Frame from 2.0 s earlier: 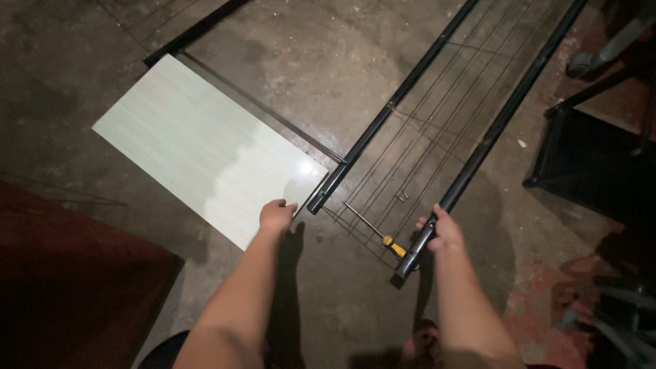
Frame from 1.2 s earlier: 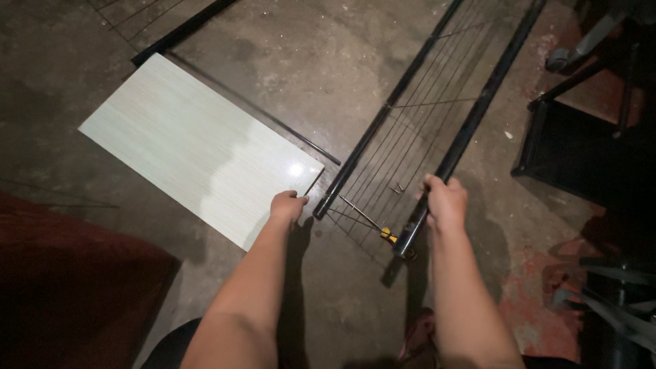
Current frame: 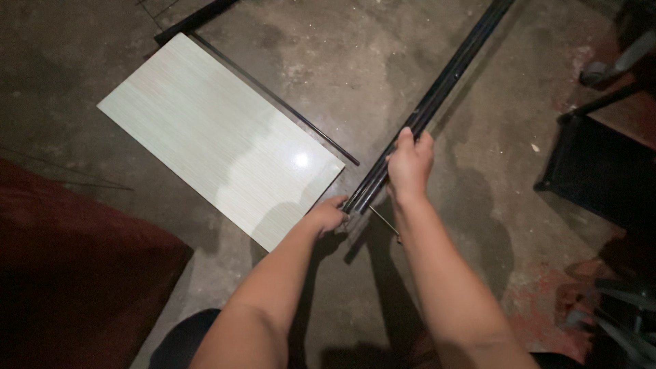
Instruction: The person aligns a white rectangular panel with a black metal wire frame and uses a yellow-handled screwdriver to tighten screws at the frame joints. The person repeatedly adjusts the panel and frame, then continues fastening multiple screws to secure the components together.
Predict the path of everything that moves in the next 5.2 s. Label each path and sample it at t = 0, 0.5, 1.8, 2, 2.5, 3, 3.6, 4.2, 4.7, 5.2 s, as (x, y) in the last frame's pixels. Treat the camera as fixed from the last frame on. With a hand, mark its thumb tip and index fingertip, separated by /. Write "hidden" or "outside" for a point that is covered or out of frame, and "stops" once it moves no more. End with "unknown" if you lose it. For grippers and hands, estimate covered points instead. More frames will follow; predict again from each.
black metal wire frame: (443, 87) (433, 87) (432, 84) (430, 82) (427, 88) (433, 84) stops
left hand: (346, 220)/(346, 196) (331, 214)/(331, 196) (263, 216)/(256, 222) (263, 217)/(256, 224) (276, 224)/(275, 230) (271, 227)/(273, 232) (273, 230)/(276, 231) (262, 217)/(261, 223) (273, 201)/(264, 205) (282, 212)/(256, 222)
right hand: (407, 129)/(405, 131) (395, 123)/(394, 126) (393, 120)/(392, 121) (392, 120)/(392, 121) (392, 121)/(390, 124) (395, 117)/(395, 120) (395, 117)/(393, 121) (391, 117)/(392, 122) (393, 125)/(417, 107) (391, 134)/(422, 100)

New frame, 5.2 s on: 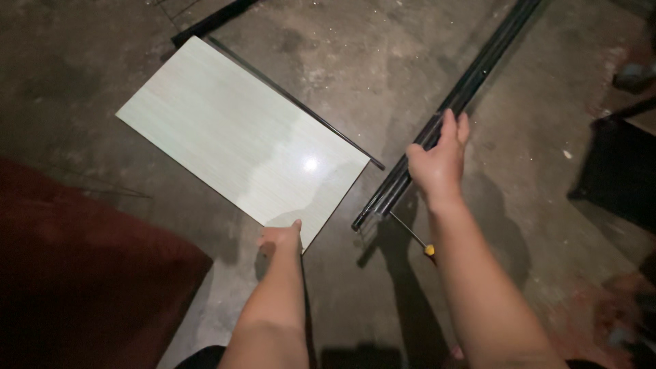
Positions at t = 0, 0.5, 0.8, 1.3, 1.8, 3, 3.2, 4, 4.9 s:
white rectangular wooden panel: (243, 140) (245, 142) (247, 145) (243, 139) (245, 135) (241, 141) (241, 140) (239, 143) (230, 143)
black metal wire frame: (464, 90) (466, 94) (474, 96) (466, 98) (501, 107) (498, 133) stops
left hand: (299, 222)/(272, 232) (287, 230)/(259, 247) (303, 231)/(249, 250) (295, 235)/(258, 249) (296, 232)/(252, 244) (317, 208)/(293, 200) (315, 207)/(292, 200) (272, 221)/(255, 229) (240, 211)/(238, 228)
right hand: (418, 145)/(452, 110) (427, 146)/(461, 113) (425, 153)/(460, 119) (426, 147)/(463, 116) (474, 172)/(501, 149) (493, 222)/(510, 216) (494, 215)/(525, 211) (340, 192)/(349, 174) (336, 182)/(341, 179)

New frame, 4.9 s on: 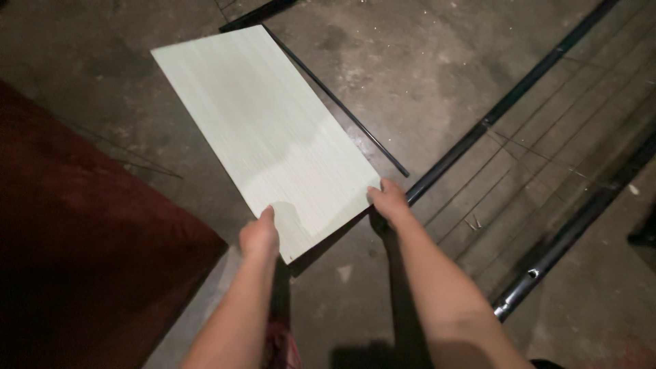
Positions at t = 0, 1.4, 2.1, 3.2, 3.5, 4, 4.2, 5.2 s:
white rectangular wooden panel: (269, 138) (314, 107) (328, 112) (343, 122) (351, 123) (353, 137) stops
black metal wire frame: (548, 159) (544, 156) (563, 153) (531, 135) (535, 129) (524, 129) (524, 132) (500, 127)
left hand: (270, 207)/(267, 223) (349, 138)/(332, 147) (367, 133)/(328, 108) (406, 167)/(382, 133) (397, 156)/(393, 133) (390, 174)/(397, 135) stops
right hand: (369, 188)/(375, 186) (519, 245)/(511, 248) (540, 215)/(541, 219) (526, 166)/(522, 165) (536, 170)/(535, 169) (526, 176)/(529, 168) (523, 176)/(530, 161) (506, 137)/(504, 130)

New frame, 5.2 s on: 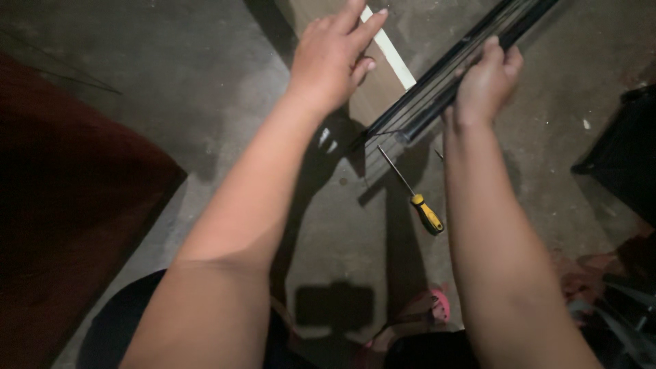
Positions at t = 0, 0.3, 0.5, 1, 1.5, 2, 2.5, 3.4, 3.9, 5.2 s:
white rectangular wooden panel: (333, 26) (327, 20) (325, 13) outside outside outside outside (331, 4) outside outside
black metal wire frame: (490, 31) (484, 25) (485, 18) (507, 6) (514, 8) (511, 8) (504, 11) (485, 22) (484, 29) (520, 15)
left hand: (370, 69)/(382, 16) (356, 75)/(386, 18) (351, 106)/(388, 19) (357, 94)/(390, 19) (369, 60)/(384, 27) (370, 61)/(387, 27) (375, 66)/(391, 29) (391, 136)/(406, 52) (380, 124)/(406, 52) (392, 129)/(423, 54)
right hand: (495, 41)/(494, 35) (480, 19)/(484, 20) (473, 13)/(480, 17) (458, 42)/(442, 50) (424, 58)/(425, 53) (427, 69)/(430, 63) (424, 65)/(426, 60) (420, 74)/(425, 65) (467, 127)/(470, 121) (432, 161)/(436, 159)

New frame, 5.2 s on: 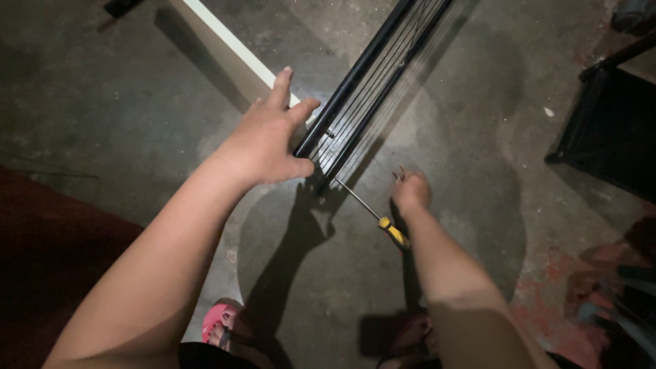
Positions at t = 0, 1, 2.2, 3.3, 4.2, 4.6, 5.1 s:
white rectangular wooden panel: (236, 56) (189, 39) (193, 45) (193, 46) (193, 57) stops
black metal wire frame: (392, 49) (394, 19) (393, 14) (388, 14) (366, 22) stops
small metal screw: (396, 175) (338, 110) (337, 142) (340, 145) (349, 146) (347, 150) (347, 154)
left hand: (306, 170)/(318, 98) (302, 189)/(310, 103) (301, 179)/(314, 107) (303, 150)/(312, 110) (303, 154)/(309, 113) (304, 158)/(310, 113) (303, 162)/(308, 112)
right hand: (398, 179)/(402, 176) (333, 120)/(333, 119) (341, 148)/(342, 144) (341, 150)/(340, 145) (356, 145)/(354, 144) (353, 150)/(350, 147) (350, 147)/(348, 146)

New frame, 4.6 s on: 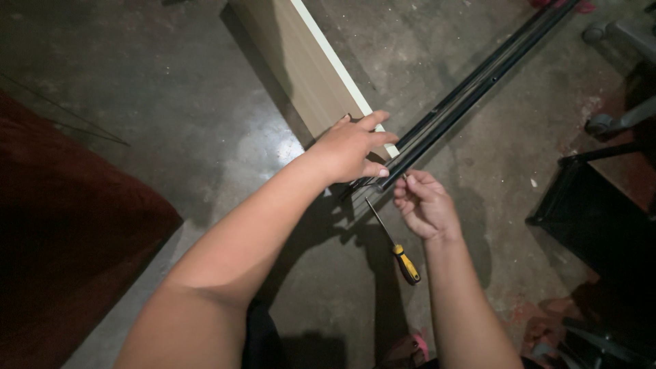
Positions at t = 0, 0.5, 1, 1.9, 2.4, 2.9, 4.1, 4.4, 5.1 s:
white rectangular wooden panel: (308, 70) (309, 72) (312, 71) (332, 54) (340, 55) (340, 51) (324, 33) (332, 33) (330, 30)
black metal wire frame: (474, 86) (473, 89) (480, 93) (490, 97) (491, 99) (487, 99) (486, 92) (506, 94) (506, 95)
small metal screw: (405, 176) (404, 180) (397, 169) (393, 169) (396, 170) (394, 169) (384, 164) stops
left hand: (383, 178)/(396, 141) (383, 181)/(395, 140) (381, 178)/(396, 140) (379, 152)/(394, 139) (384, 152)/(397, 138) (385, 153)/(399, 140) (396, 142)/(386, 138) (392, 188)/(400, 146) (391, 175)/(398, 148)
right hand: (412, 178)/(409, 175) (409, 175)/(407, 174) (405, 174)/(405, 173) (400, 174)/(400, 173) (401, 176)/(401, 177) (397, 171)/(396, 172) (389, 170)/(384, 166) (393, 168)/(390, 165) (394, 166)/(391, 164)

